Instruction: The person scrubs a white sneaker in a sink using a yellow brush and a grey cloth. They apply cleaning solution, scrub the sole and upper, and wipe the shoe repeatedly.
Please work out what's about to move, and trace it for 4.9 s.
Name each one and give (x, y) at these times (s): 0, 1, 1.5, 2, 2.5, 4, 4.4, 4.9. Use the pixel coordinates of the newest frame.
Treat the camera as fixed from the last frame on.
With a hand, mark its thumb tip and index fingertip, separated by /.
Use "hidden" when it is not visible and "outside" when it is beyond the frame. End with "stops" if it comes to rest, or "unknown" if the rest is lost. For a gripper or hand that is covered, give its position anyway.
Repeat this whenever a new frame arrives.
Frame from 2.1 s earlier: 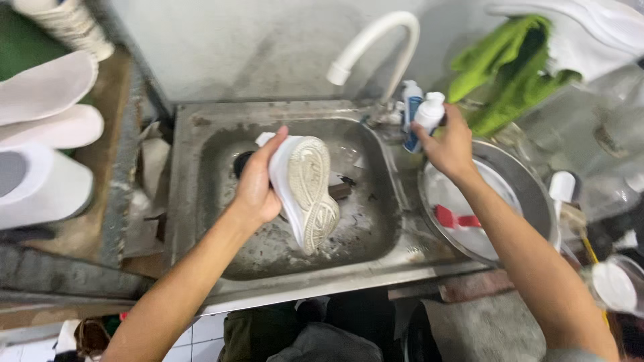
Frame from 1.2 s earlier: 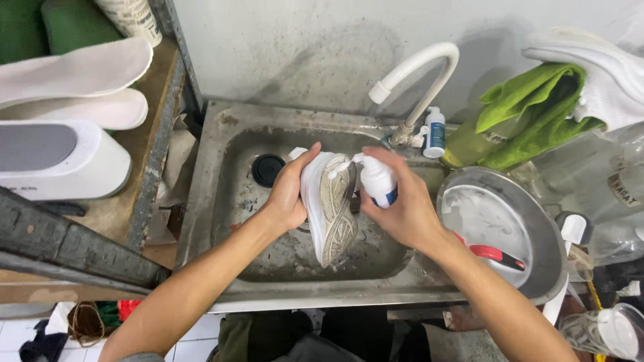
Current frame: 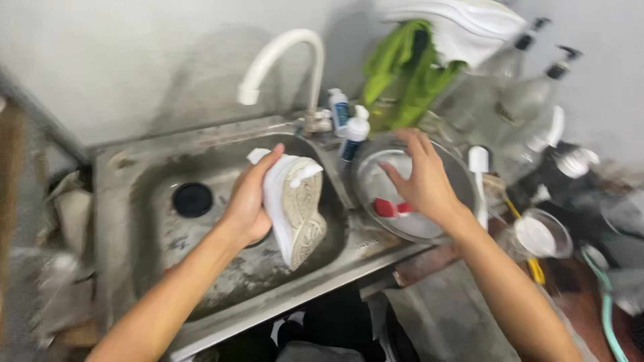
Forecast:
white sneaker: (295, 206) (330, 215) (335, 209) (316, 218) (222, 229) (216, 239) (212, 239) (207, 239)
yellow long-handled brush: (525, 239) (525, 239) (571, 217) (554, 142) (383, 166) (254, 191) (242, 209) (254, 189)
left hand: (287, 152)/(289, 167) (320, 158)/(330, 172) (319, 150)/(335, 168) (301, 169)/(314, 182) (206, 198)/(209, 203) (212, 209)/(208, 215) (214, 213)/(208, 219) (211, 212)/(203, 219)
right hand: (383, 168)/(397, 137) (530, 264)/(555, 257) (589, 250)/(594, 247) (508, 200)/(504, 191) (411, 188)/(417, 182) (263, 194)/(279, 181) (253, 213)/(271, 198) (263, 197)/(286, 179)

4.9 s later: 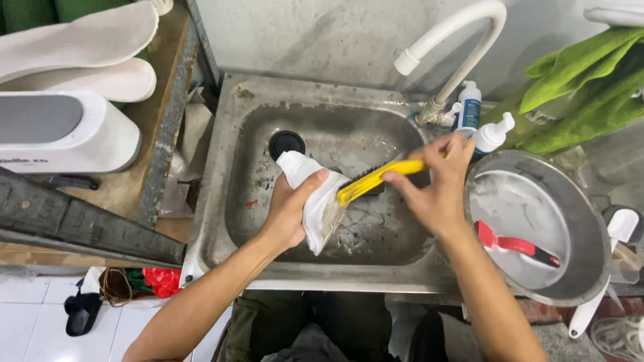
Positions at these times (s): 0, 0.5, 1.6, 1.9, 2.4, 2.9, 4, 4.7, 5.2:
yellow long-handled brush: (390, 172) (377, 189) (363, 198) (363, 196) (362, 195) (384, 173) (387, 167) (378, 177) (374, 182)
left hand: (333, 177)/(320, 180) (340, 180)/(326, 183) (337, 179)/(322, 181) (332, 178)/(320, 180) (332, 176)/(320, 177) (330, 174)/(320, 177) (322, 171)/(314, 173) (329, 176)/(318, 180) (333, 180)/(320, 182)
right hand: (382, 181)/(413, 170) (365, 202)/(397, 185) (353, 207)/(380, 192) (354, 201)/(380, 189) (353, 204)/(380, 193) (379, 179)/(404, 177) (378, 174)/(404, 172) (368, 182)/(392, 179) (366, 191)/(391, 181)

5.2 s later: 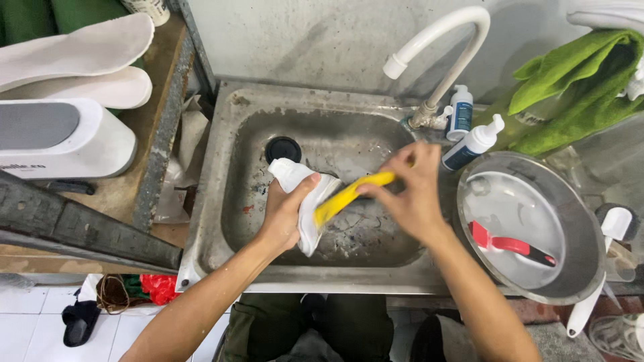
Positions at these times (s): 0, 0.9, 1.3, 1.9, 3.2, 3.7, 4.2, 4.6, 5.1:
yellow long-handled brush: (366, 184) (360, 184) (358, 182) (362, 184) (343, 210) (371, 182) (375, 172) (355, 197) (376, 178)
left hand: (326, 182)/(313, 184) (307, 175)/(301, 174) (313, 178)/(303, 174) (319, 176)/(310, 177) (320, 180)/(311, 186) (320, 182)/(315, 183) (319, 179)/(312, 182) (325, 176)/(316, 179) (316, 176)/(312, 178)
right hand: (358, 192)/(383, 182) (353, 186)/(362, 198) (357, 187)/(361, 203) (361, 186)/(365, 198) (334, 216)/(358, 207) (363, 185)/(384, 191) (372, 176)/(389, 177) (345, 205)/(369, 199) (370, 179)/(388, 183)

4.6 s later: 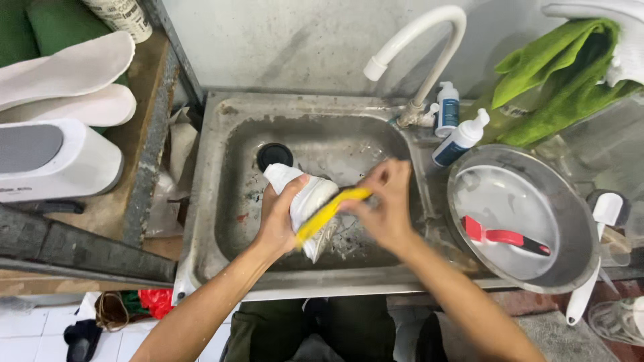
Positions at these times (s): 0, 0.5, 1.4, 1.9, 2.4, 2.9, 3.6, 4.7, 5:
white sneaker: (310, 207) (306, 212) (311, 207) (308, 211) (304, 212) (308, 214) (329, 201) outside outside
yellow long-handled brush: (344, 199) (364, 179) (342, 207) (354, 190) (434, 169) (524, 230) (563, 245) stops
left hand: (313, 180)/(305, 183) (305, 181)/(302, 183) (311, 184)/(304, 190) (307, 182)/(304, 185) (301, 183)/(297, 185) (301, 185)/(300, 187) (339, 180)/(328, 174) outside outside
right hand: (335, 207)/(359, 200) (359, 181)/(377, 183) (333, 217)/(358, 205) (349, 191)/(366, 188) (414, 169)/(444, 171) (526, 219)/(560, 213) (457, 247)/(460, 220) outside outside

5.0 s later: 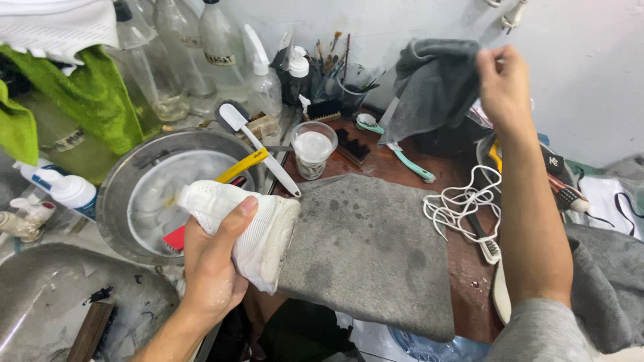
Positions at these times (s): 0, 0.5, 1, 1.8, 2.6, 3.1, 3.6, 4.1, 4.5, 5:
white sneaker: (250, 229) (244, 214) (220, 230) (221, 300) outside outside outside outside outside outside
white foam pump bottle with blue label: (75, 195) (75, 195) (75, 195) (75, 195) (75, 195) outside outside outside outside outside
yellow long-handled brush: (229, 173) (229, 173) (229, 173) (229, 173) (229, 173) (229, 173) (229, 173) (229, 173) (229, 173) (175, 179)
dark grey cloth: (435, 88) (390, 169) (247, 247) (274, 318) (213, 341) stops
left hand: (250, 207)/(247, 216) (230, 179)/(237, 189) (257, 196)/(256, 203) (237, 272)/(227, 270) outside outside outside outside outside outside
right hand: (482, 56)/(484, 69) (429, 194)/(456, 174) (268, 133)/(268, 134) (248, 151)/(268, 147) (75, 225)/(76, 173) outside outside (19, 273)/outside (128, 210)/(106, 171) (198, 184)/(189, 170)

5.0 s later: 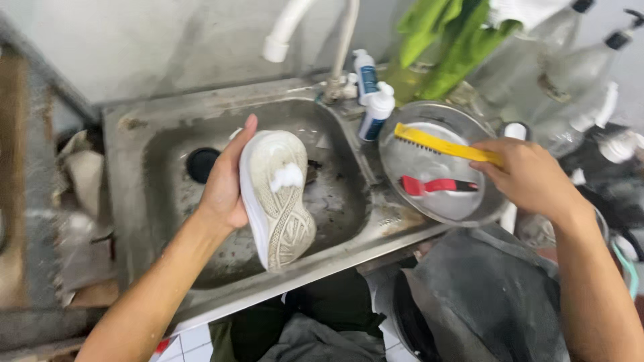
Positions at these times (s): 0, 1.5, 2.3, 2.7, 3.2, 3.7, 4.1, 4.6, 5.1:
white sneaker: (277, 198) (241, 214) (258, 212) (255, 211) (257, 210) (252, 213) (245, 215) (249, 215) (249, 219)
yellow long-handled brush: (458, 150) (282, 124) (263, 91) (244, 141) (256, 74) (275, 116) (299, 117) (296, 105) (249, 180)
left hand: (254, 122)/(291, 155) (230, 139)/(255, 161) (244, 139)/(255, 142) (245, 138)/(265, 154) (245, 136)/(254, 154) (243, 141)/(257, 152) (225, 141)/(244, 155) (229, 145)/(237, 149) (242, 144)/(252, 167)
right hand: (477, 169)/(473, 153) (300, 142)/(320, 96) (272, 135)/(298, 81) (254, 190)/(260, 141) (263, 123)/(297, 65) (276, 154)/(301, 117) (285, 145)/(316, 110) (295, 140)/(312, 93) (261, 220)/(265, 174)

